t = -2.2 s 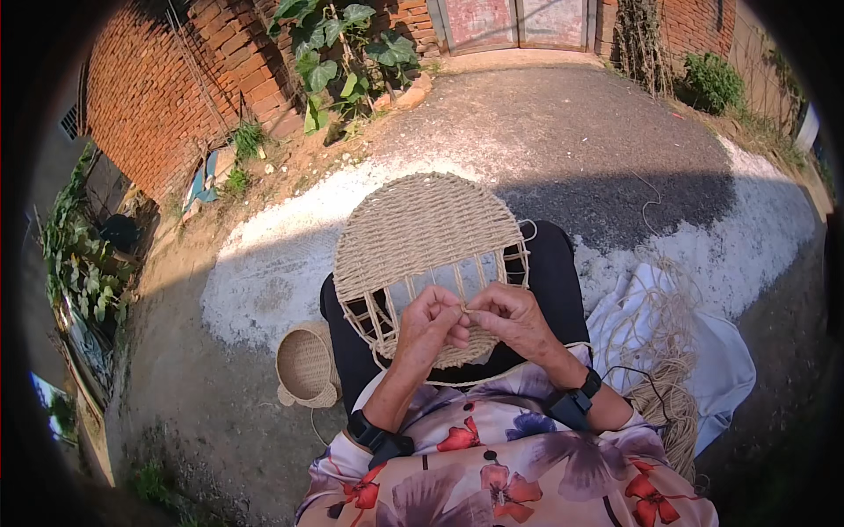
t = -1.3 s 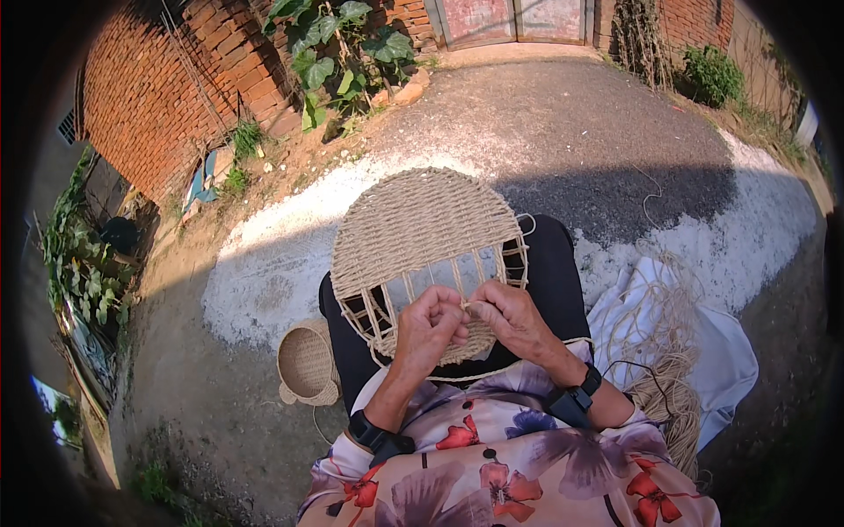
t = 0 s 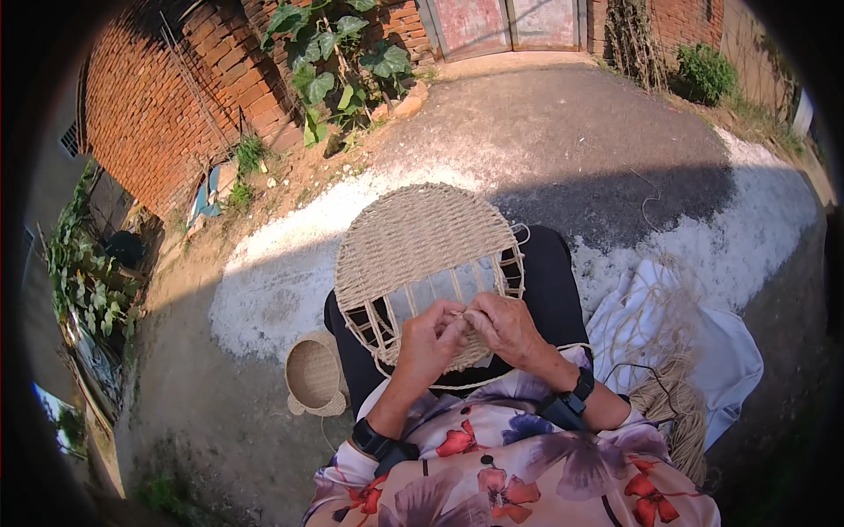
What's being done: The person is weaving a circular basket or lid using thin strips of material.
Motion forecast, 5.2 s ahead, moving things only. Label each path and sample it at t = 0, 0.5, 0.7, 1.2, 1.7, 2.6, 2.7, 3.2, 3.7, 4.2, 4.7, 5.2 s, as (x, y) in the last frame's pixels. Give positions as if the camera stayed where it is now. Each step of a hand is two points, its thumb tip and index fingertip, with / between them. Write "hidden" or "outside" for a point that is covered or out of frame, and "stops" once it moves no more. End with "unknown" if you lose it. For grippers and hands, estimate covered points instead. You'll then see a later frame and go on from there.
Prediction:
left hand: (462, 322)/(462, 316) (455, 311)/(458, 311) (458, 311)/(458, 310) (451, 307)/(455, 312) (446, 310)/(444, 311) (450, 315)/(451, 315) (453, 313)/(453, 309) (450, 323)/(449, 314) (458, 328)/(450, 325) (458, 325)/(458, 313) (458, 320)/(455, 312) (461, 318)/(455, 314)
right hand: (469, 314)/(477, 314) (472, 309)/(475, 305) (467, 310)/(469, 302) (463, 309)/(466, 308) (456, 302)/(472, 305) (460, 314)/(467, 306) (463, 305)/(471, 302) (476, 317)/(476, 301) (471, 331)/(476, 322) (473, 326)/(475, 320) stops

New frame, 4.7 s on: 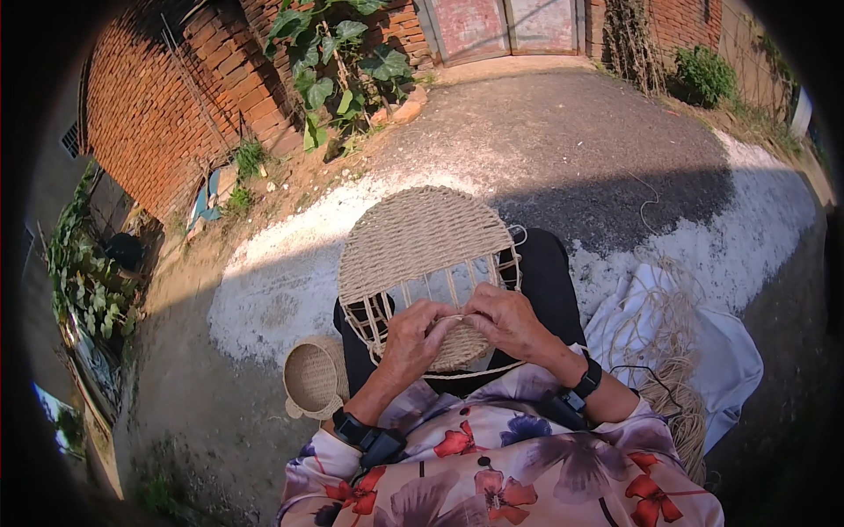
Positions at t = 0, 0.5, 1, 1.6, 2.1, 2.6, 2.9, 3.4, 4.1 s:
long beige weaving cord: (460, 316) (460, 315) (456, 313) (476, 295) (482, 279) (486, 291) (456, 322) (466, 304) (492, 311)
left hand: (453, 323)/(450, 315) (456, 321)/(451, 316) (453, 319)/(446, 319) (473, 313)/(464, 311) (482, 295)/(481, 296) (478, 306)/(469, 304) (453, 327)/(445, 327) (445, 324)/(439, 320) (474, 315)/(473, 310)
right hand: (468, 321)/(468, 316) (468, 324)/(471, 316) (468, 320)/(475, 316) (481, 298)/(487, 304) (472, 296)/(488, 292) (484, 312)/(483, 294) (466, 330)/(464, 320) (498, 313)/(494, 306) (502, 314)/(505, 307)

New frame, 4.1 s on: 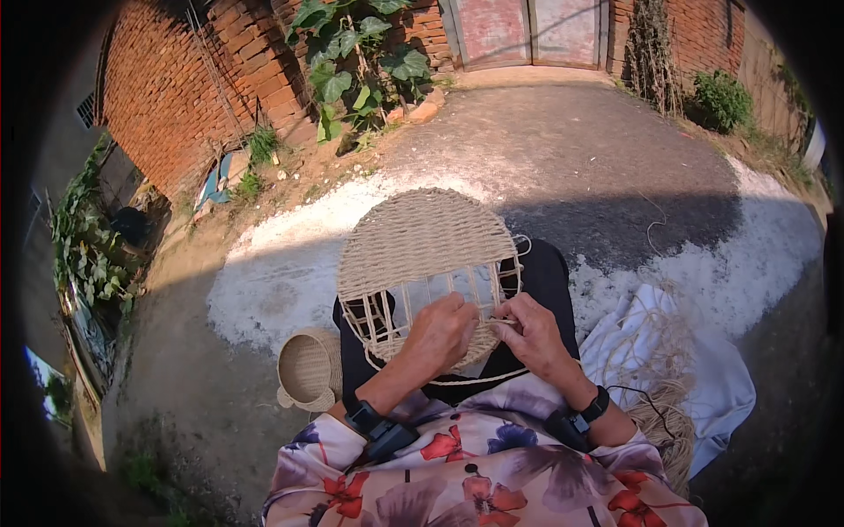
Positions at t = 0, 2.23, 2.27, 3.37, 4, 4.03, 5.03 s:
long beige weaving cord: (489, 319) (508, 315) (508, 315) (510, 318) (513, 312) (512, 313) (518, 306)
left hand: (471, 321)/(470, 317) (500, 317)/(498, 311) (499, 317)/(498, 312) (497, 317)/(496, 307) (490, 312)/(495, 305) (489, 311)/(495, 305) (506, 322)/(498, 307)
right hand: (499, 323)/(502, 316) (514, 321)/(519, 319) (513, 321)/(519, 321) (519, 324)/(523, 318) (527, 321)/(532, 317) (525, 323)/(530, 318) (523, 314)/(527, 315)

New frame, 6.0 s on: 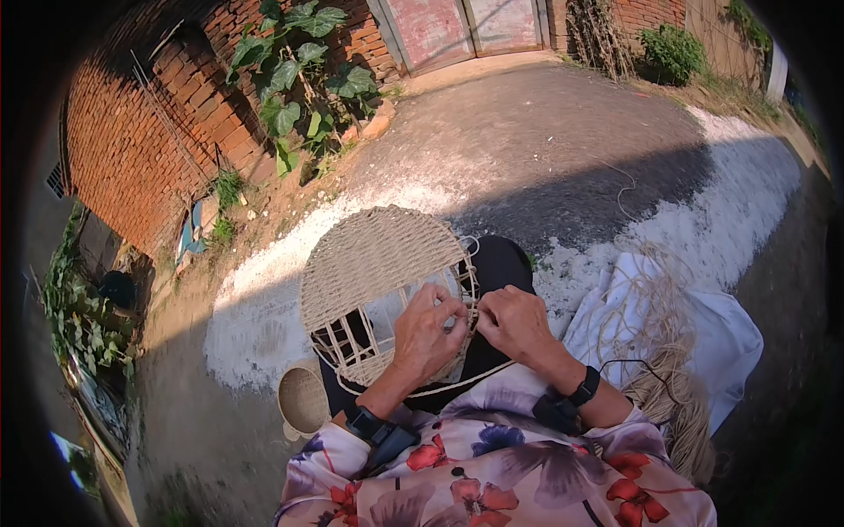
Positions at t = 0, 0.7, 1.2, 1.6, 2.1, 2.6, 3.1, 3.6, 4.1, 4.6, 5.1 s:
long beige weaving cord: (473, 312) (473, 314) (475, 313) (482, 307) (480, 303) (475, 306) (454, 307) (440, 316) (434, 329) (407, 336) (414, 328)
left hand: (463, 318)/(459, 315) (461, 322)/(460, 315) (461, 320)/(460, 315) (467, 330)/(460, 316) (467, 336)/(461, 318) (467, 336)/(459, 320) (437, 316)/(445, 301) (414, 333)/(411, 325) (410, 346)/(404, 343) (381, 340)/(380, 326) (385, 341)/(388, 328)
right hand: (481, 318)/(487, 315) (482, 322)/(485, 313) (486, 319)/(488, 313) (490, 312)/(498, 314) (486, 306)/(491, 310) (479, 319)/(481, 315) (465, 316)/(464, 311) (477, 319)/(467, 304) (479, 326)/(461, 319) (439, 339)/(441, 330) (446, 313)/(446, 316)

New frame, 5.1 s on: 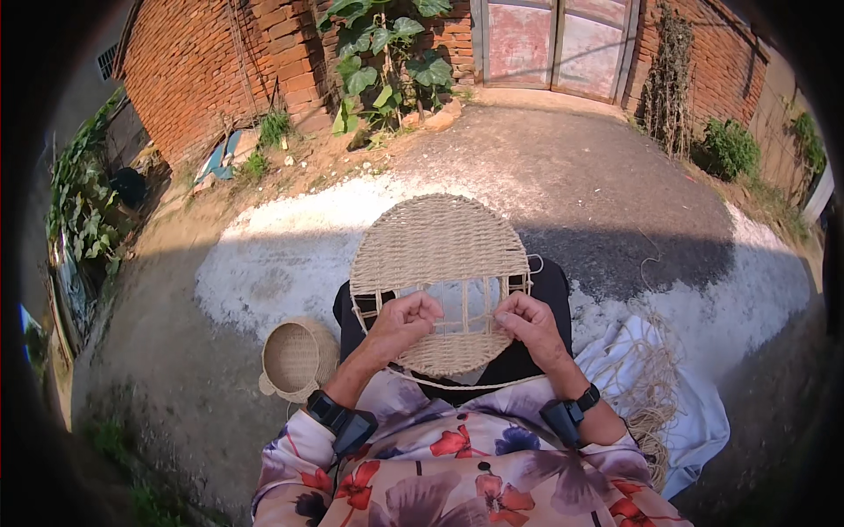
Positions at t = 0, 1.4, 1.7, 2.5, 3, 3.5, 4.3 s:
long beige weaving cord: (464, 320) (443, 333) (407, 328) (336, 350) (429, 328) (456, 328) (356, 326)
left hand: (432, 324)/(438, 313) (406, 334)/(400, 329) (373, 364)/(389, 347) (289, 327)/(291, 330) (435, 355)/(439, 344) (435, 340)/(435, 335) (344, 302)/(349, 295)
right hand: (500, 315)/(497, 318) (484, 337)/(476, 328) (475, 365)/(472, 353) (479, 376)/(468, 354) (488, 298)/(491, 291) (489, 333)/(482, 329) (484, 332)/(473, 325)

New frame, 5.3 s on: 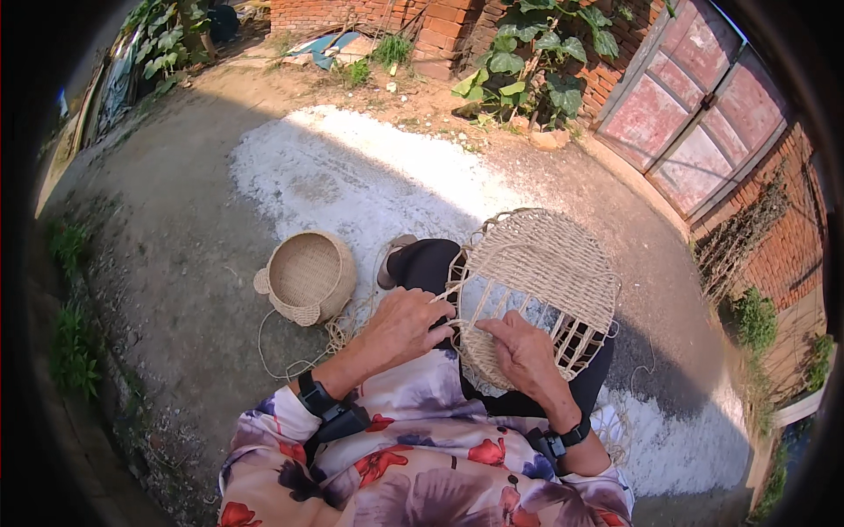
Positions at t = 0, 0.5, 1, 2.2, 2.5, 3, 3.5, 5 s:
long beige weaving cord: (448, 294) (442, 285) (449, 295) (465, 310) (474, 309) (460, 305) (463, 304) (399, 279)
left hand: (449, 331)/(447, 317) (445, 318)/(439, 315) (451, 309)/(443, 310) (463, 328)/(468, 316) (470, 311)/(474, 313) (462, 311)/(470, 318) (461, 312)/(468, 320) (266, 126)/(264, 123)
right hand: (500, 344)/(482, 327) (521, 342)/(511, 333) (481, 318)/(480, 314) (474, 312)/(479, 317) (487, 307)/(480, 303) (468, 320)/(473, 315) (475, 313)/(474, 285) (465, 350)/(460, 325)

